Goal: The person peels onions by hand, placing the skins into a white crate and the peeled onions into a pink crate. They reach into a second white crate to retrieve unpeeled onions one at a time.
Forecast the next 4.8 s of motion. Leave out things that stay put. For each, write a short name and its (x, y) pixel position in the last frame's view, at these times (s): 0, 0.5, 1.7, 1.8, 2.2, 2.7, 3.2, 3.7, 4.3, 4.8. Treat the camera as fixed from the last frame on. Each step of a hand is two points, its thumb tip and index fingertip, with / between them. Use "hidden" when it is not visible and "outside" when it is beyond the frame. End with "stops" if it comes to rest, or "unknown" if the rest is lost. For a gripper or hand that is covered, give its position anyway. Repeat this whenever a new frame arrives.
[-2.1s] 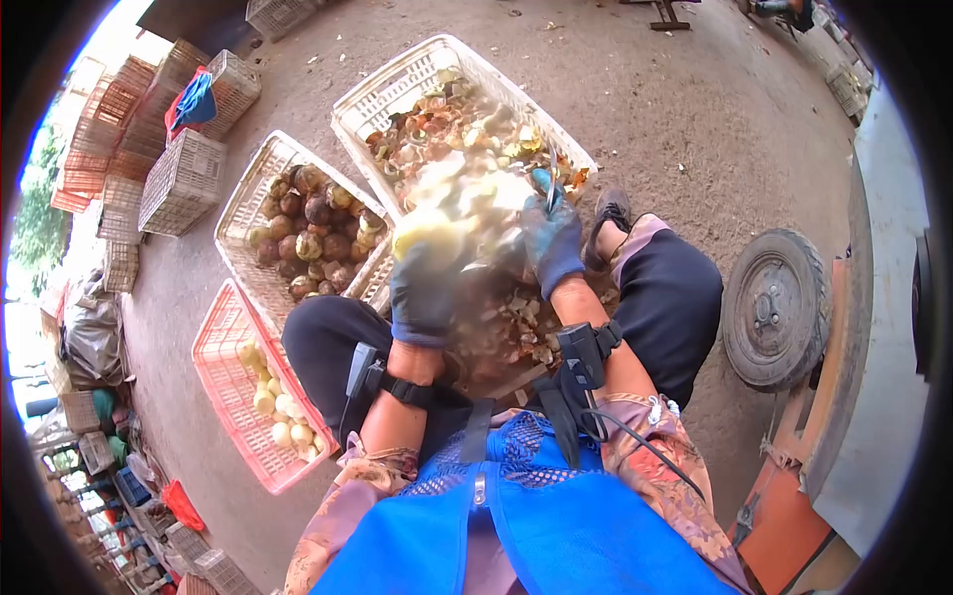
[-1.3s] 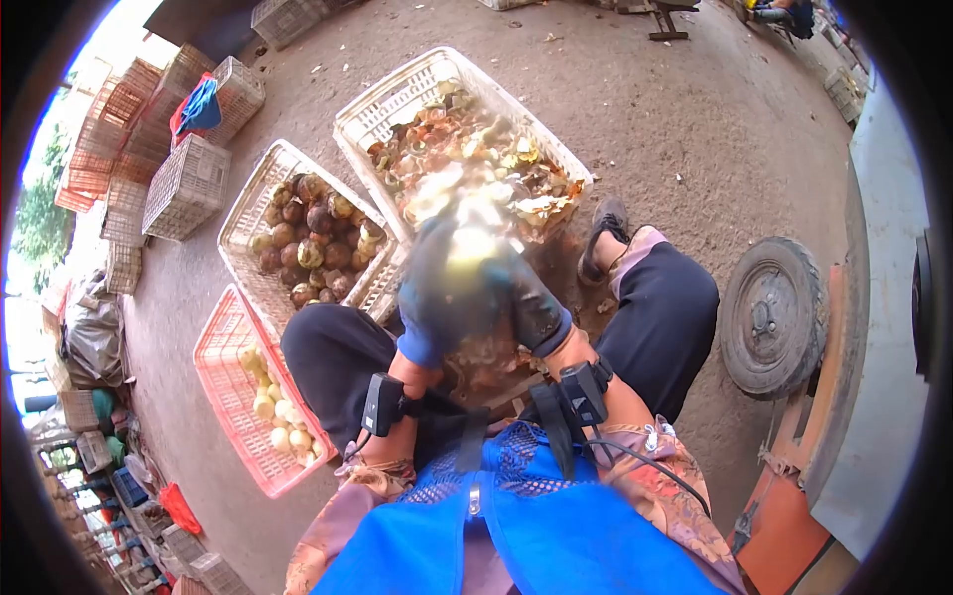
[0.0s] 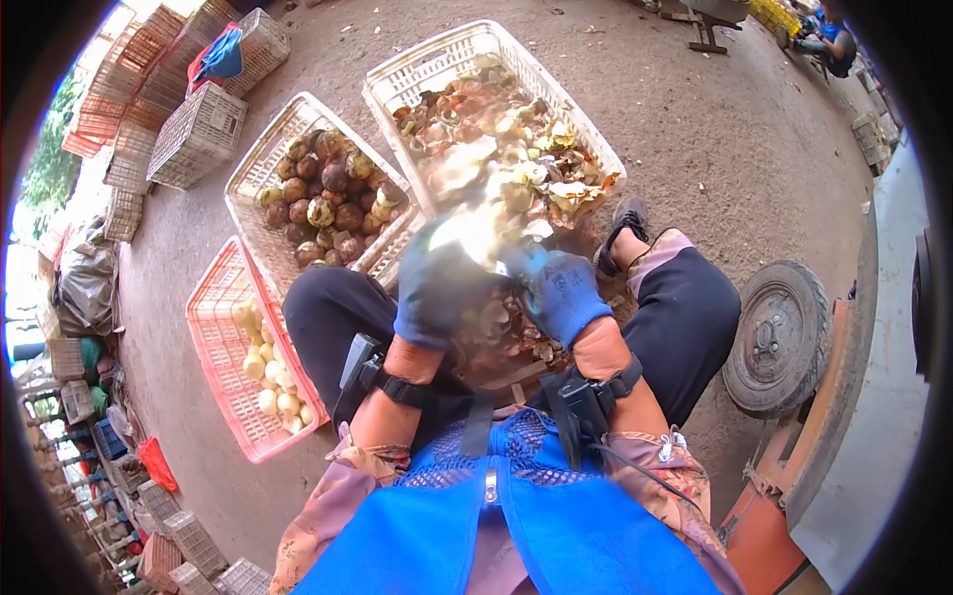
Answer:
pale peeled onion: (468, 238) (471, 245) (440, 269) (443, 282) (433, 280) (456, 272) (368, 271) (243, 360) hidden hidden
small peeling knife: (503, 268) hidden hidden hidden hidden hidden hidden hidden hidden (521, 244)
left hand: (482, 267)/(475, 253) (479, 265)/(444, 199) (434, 270)/(440, 226) (431, 281)/(436, 229) (448, 302)/(416, 223) (476, 295)/(430, 219) (323, 289)/(326, 246) (224, 365)/(240, 355) (305, 171)/(313, 170) (346, 185)/(320, 158)
right hand: (532, 285)/(512, 254) (524, 256)/(510, 235) (484, 264)/(481, 224) (487, 252)/(479, 220) (471, 273)/(459, 249) (485, 244)/(491, 228) (554, 222)/(549, 214) (527, 251)/(524, 238) (546, 248)/(547, 226) (517, 255)/(515, 231)

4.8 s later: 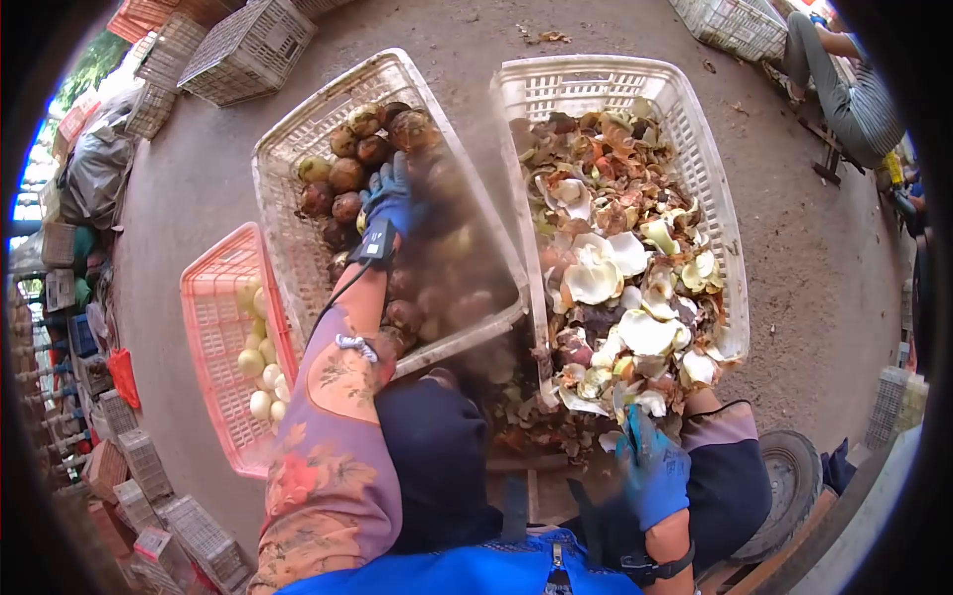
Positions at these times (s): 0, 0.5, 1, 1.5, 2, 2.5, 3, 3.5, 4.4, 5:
onion with reddish-brown skin and pale flesh: hidden (392, 202) (500, 432) (575, 448) (587, 440) (584, 429) (608, 459) (590, 412) (634, 410) (656, 470)
small peeling knife: (636, 431) (641, 435) (610, 533) (619, 471) (603, 459) hidden hidden hidden hidden hidden
left hand: (421, 203)/(396, 154) (401, 210)/(399, 181) (452, 372)/(525, 382) (583, 468)/(590, 406) (609, 452)/(602, 415) (596, 421)/(600, 396) (631, 454)/(637, 425) (591, 395)/(599, 394) (629, 410)/(641, 381) (649, 485)/(672, 486)
right hand: (627, 442)/(635, 410) (633, 444)/(643, 409) (615, 549)/(627, 528) (600, 500)/(611, 481) (596, 480)/(604, 462) (597, 467)/(604, 457) (594, 451)/(604, 442) (610, 438)/(615, 425) (658, 408)/(647, 405) (706, 405)/(702, 383)

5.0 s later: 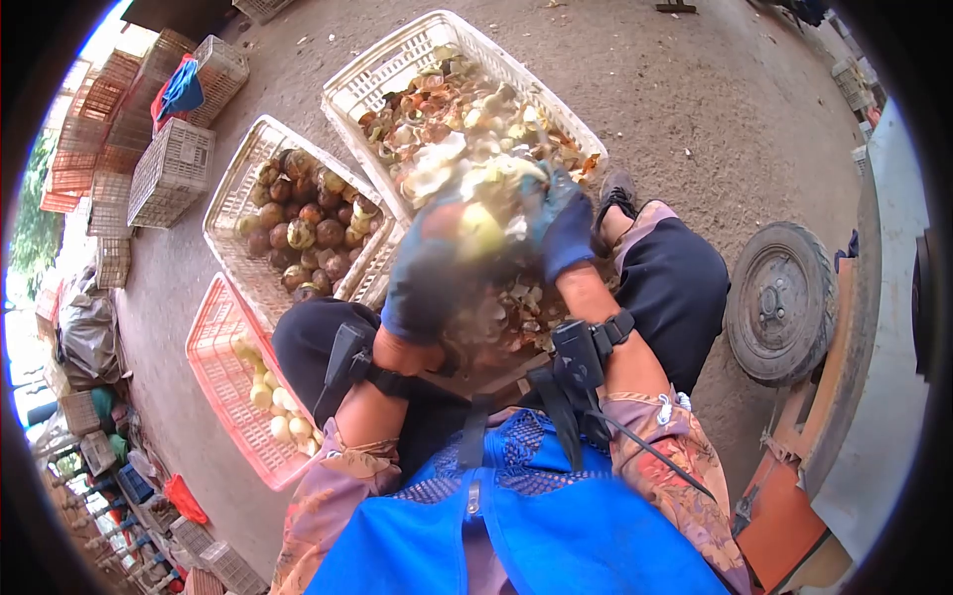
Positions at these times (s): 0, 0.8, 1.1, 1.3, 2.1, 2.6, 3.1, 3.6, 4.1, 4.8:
onion with reddish-brown skin and pale flesh: (463, 228) (430, 223) (427, 231) (431, 229) (421, 226) (433, 219) (431, 223) (448, 218) (445, 217) (465, 215)
left hand: (483, 252)/(492, 235) (398, 200)/(425, 180) (424, 212)/(428, 194) (447, 219)/(442, 196) (437, 223)/(425, 186) (435, 212)/(427, 191) (436, 215)/(430, 196) (429, 201)/(426, 188) (440, 213)/(431, 192) (483, 220)/(474, 200)
right hand: (523, 181)/(526, 176) (468, 245)/(472, 200) (473, 259)/(468, 225) (464, 267)/(468, 246) (472, 275)/(460, 237) (469, 258)/(475, 244) (470, 265)/(475, 255) (456, 251)/(458, 251) (465, 260)/(468, 246) (494, 226)/(483, 232)

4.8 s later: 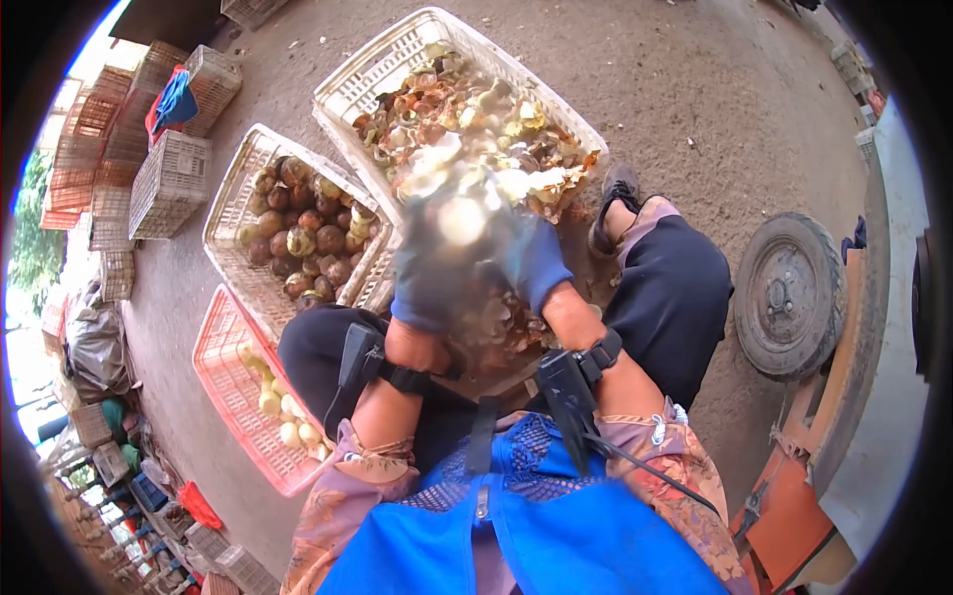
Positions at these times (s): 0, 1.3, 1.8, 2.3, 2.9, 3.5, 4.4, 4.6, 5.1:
onion with reddish-brown skin and pale flesh: (462, 222) (437, 208) (445, 214) (460, 227) (441, 221) (448, 224) (461, 220) (473, 217) (455, 212)
small peeling knife: hidden (478, 258) hidden hidden (484, 259) hidden hidden (537, 173) hidden
left hand: (480, 228)/(470, 206) (457, 237)/(443, 191) (464, 232)/(437, 199) (481, 242)/(461, 212) (465, 237)/(430, 211) (473, 240)/(438, 214) (477, 241)/(463, 203) (486, 243)/(466, 199) (476, 236)/(453, 200)
right hand: (493, 231)/(482, 237) (484, 238)/(479, 220) (495, 233)/(491, 221) (496, 258)/(495, 254) (502, 265)/(506, 254) (499, 254)/(498, 238) (481, 238)/(476, 208) (509, 191)/(497, 195) (495, 231)/(484, 213)

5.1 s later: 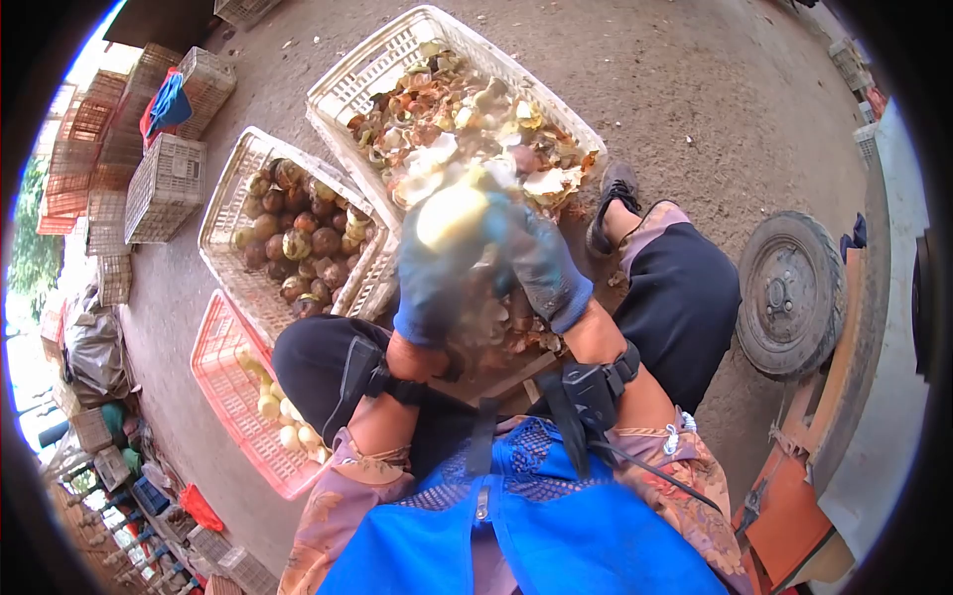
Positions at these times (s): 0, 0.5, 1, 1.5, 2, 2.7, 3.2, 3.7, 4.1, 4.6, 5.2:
small peeling knife: hidden hidden hidden hidden hidden (534, 181) (528, 185) (522, 189) (516, 192) hidden hidden
left hand: (472, 242)/(449, 205) (468, 246)/(445, 206) (472, 254)/(447, 208) (461, 249)/(432, 212) (467, 276)/(438, 231) (454, 291)/(436, 250) (456, 269)/(442, 230) (469, 253)/(460, 231) (460, 250)/(439, 219) (483, 256)/(457, 201) (482, 262)/(451, 210)
right hand: (492, 236)/(480, 218) (482, 236)/(481, 220) (481, 248)/(483, 211) (485, 261)/(489, 242) (501, 226)/(503, 208) (535, 206)/(543, 194) (501, 241)/(500, 226) (494, 248)/(496, 239) (535, 233)/(536, 219) (490, 237)/(486, 219) (534, 203)/(532, 217)

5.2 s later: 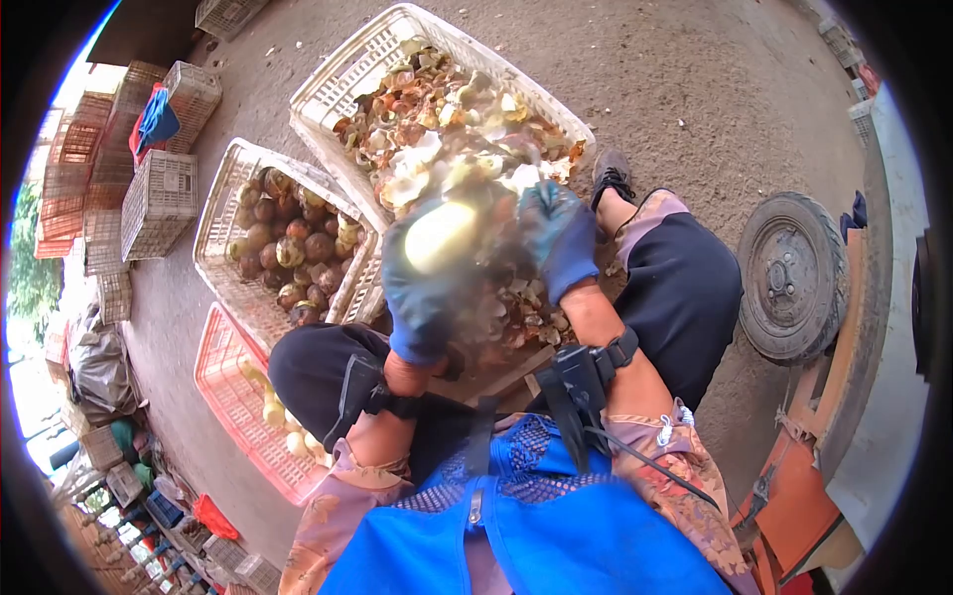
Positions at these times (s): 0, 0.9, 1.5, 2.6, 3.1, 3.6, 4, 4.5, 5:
onion with reddish-brown skin and pale flesh: (441, 235) (455, 249) (419, 224) (420, 235) (424, 242) (359, 246) (258, 325) (326, 272) (338, 233)
small peeling knife: hidden hidden hidden hidden hidden (530, 196) (533, 270) (508, 274) (498, 256)
left hand: (469, 264)/(434, 213) (474, 262)/(449, 228) (443, 251)/(425, 218) (428, 250)/(421, 217) (390, 238)/(409, 227) (336, 244)/(343, 226) (238, 333)/(247, 323) (286, 292)/(281, 285) (361, 257)/(340, 238)
right hand: (520, 199)/(520, 213) (488, 258)/(493, 244) (477, 222)/(474, 195) (476, 262)/(472, 255) (471, 258)/(469, 251) (505, 206)/(504, 213) (510, 217)/(497, 206) (480, 238)/(472, 228) (481, 254)/(476, 246)

